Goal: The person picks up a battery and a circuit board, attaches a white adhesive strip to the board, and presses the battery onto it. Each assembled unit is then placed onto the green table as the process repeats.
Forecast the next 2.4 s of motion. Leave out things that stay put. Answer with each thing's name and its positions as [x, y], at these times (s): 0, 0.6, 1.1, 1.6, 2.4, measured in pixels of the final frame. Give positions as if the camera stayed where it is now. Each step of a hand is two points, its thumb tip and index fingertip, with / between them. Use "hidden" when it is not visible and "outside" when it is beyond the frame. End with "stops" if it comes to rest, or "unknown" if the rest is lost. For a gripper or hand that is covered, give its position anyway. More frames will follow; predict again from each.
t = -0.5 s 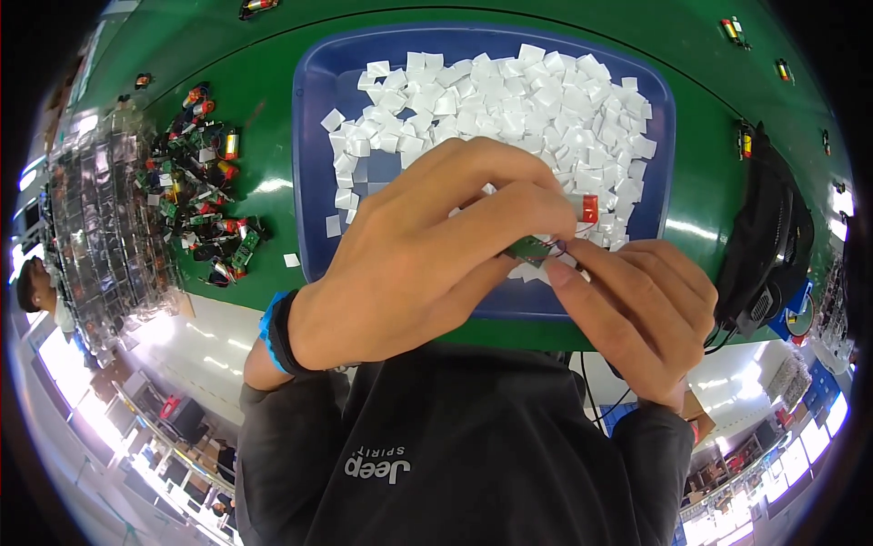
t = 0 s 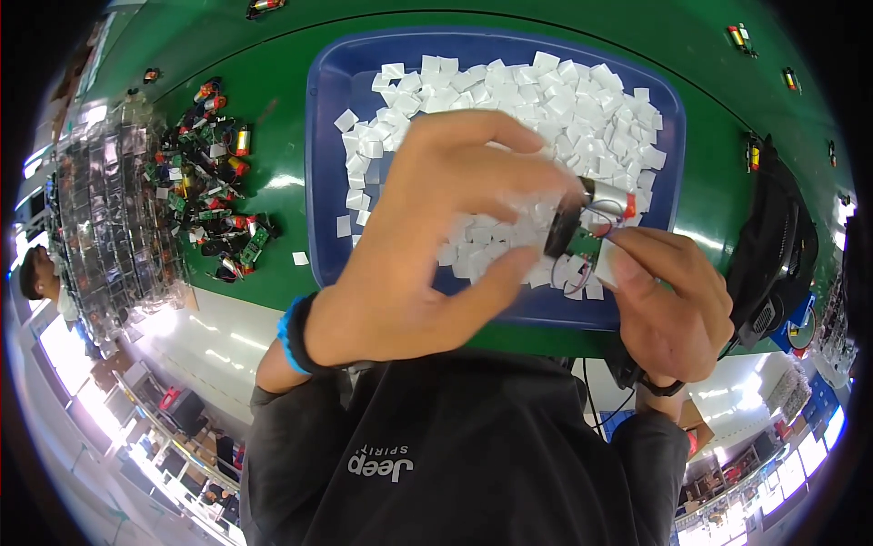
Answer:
green circuit board with wired battery: [587, 225] [560, 216] [556, 216] [556, 249] [560, 252]
left hand: [514, 250]/[541, 197] [535, 256]/[530, 215] [525, 235]/[531, 201] [508, 206]/[533, 200] [535, 272]/[570, 217]
right hand: [596, 261]/[609, 251] [570, 247]/[586, 228] [581, 228]/[591, 185] [579, 265]/[591, 258] [588, 274]/[588, 272]

